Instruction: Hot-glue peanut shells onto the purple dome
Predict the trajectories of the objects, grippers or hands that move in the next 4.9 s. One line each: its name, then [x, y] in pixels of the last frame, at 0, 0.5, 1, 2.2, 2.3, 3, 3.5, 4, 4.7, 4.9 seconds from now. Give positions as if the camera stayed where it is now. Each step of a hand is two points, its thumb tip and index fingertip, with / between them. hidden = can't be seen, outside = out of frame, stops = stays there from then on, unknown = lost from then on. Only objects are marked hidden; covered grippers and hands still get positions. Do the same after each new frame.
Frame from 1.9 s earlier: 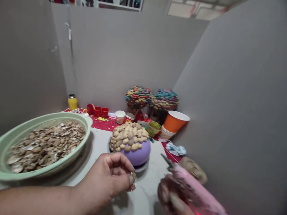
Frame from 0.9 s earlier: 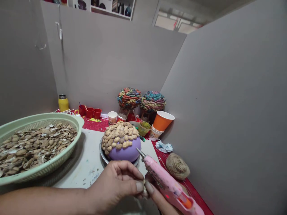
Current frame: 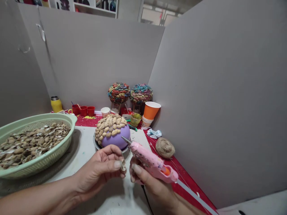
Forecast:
pink hot glue gun: [152, 161] [144, 164] [143, 160] [144, 170] [144, 162] [141, 164] [145, 164] [142, 163] [142, 166] [145, 165]
left hand: [124, 164]/[121, 156] [125, 169]/[118, 160] [126, 169]/[118, 163] [126, 171]/[116, 166] [125, 169]/[115, 164] [127, 169]/[116, 163] [127, 171]/[116, 166] [126, 167]/[114, 163] [127, 168]/[110, 164] [127, 168]/[111, 163]
right hand: [133, 165]/[134, 179] [125, 166]/[130, 176] [128, 167]/[126, 177] [125, 165]/[129, 173] [126, 164]/[131, 177] [123, 163]/[130, 176] [127, 166]/[122, 172] [123, 165]/[128, 175] [124, 165]/[129, 176] [126, 166]/[127, 176]

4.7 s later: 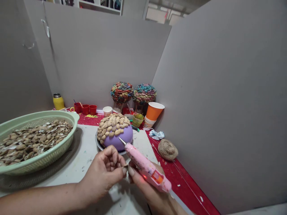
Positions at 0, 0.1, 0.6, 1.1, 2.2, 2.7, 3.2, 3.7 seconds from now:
pink hot glue gun: [146, 167] [149, 166] [154, 168] hidden [143, 166] [146, 158] [147, 159] [148, 163]
peanut shell piece: [127, 168] [128, 170] [128, 171] [124, 160] [125, 173] [129, 171] [129, 172] [127, 176]
left hand: [131, 169]/[113, 164] [131, 170]/[114, 163] [130, 170]/[114, 165] [129, 163]/[123, 159] [126, 178]/[123, 169] [129, 167]/[127, 168] [128, 168]/[126, 169] [127, 171]/[125, 171]
right hand: [128, 166]/[132, 178] [130, 167]/[130, 177] [134, 169]/[130, 179] unknown

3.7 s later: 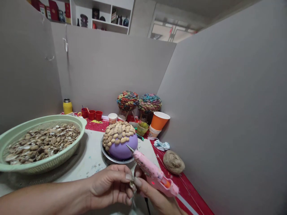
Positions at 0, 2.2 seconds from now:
pink hot glue gun: [154, 173] [170, 188]
peanut shell piece: [133, 185] [135, 193]
left hand: [133, 179]/[130, 179] [134, 188]/[133, 188]
right hand: [137, 179]/[135, 178] [147, 173]/[148, 183]

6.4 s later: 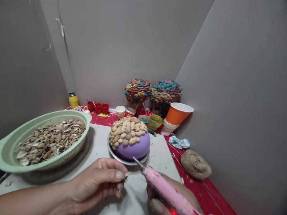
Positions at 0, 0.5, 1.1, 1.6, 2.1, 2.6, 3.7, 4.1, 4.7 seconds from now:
pink hot glue gun: hidden [170, 207] outside [167, 183] [172, 160] [197, 150] [148, 189] [146, 191] [145, 190]
peanut shell piece: [127, 175] [140, 202] outside [129, 200] [120, 161] [123, 171] [120, 161] stops
left hand: [127, 175]/[128, 175] [139, 201]/[141, 204] outside [129, 197]/[132, 194] [121, 162]/[122, 159] [122, 172]/[123, 167] [119, 161]/[119, 158] stops

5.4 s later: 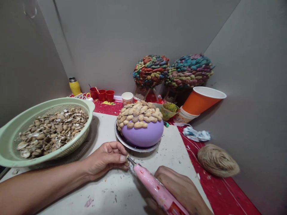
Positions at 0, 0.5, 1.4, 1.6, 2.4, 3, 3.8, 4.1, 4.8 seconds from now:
left hand: [128, 160]/[124, 155] [128, 161]/[125, 157] [127, 159]/[124, 155] [126, 158]/[124, 153] [125, 157]/[124, 150] stops
right hand: [146, 192]/[161, 201] [147, 187]/[160, 196] [148, 189]/[163, 198] [148, 188]/[162, 197] [148, 190]/[163, 199] [148, 187]/[164, 198] [146, 188]/[162, 198] [146, 190]/[162, 199] [146, 188]/[163, 196]

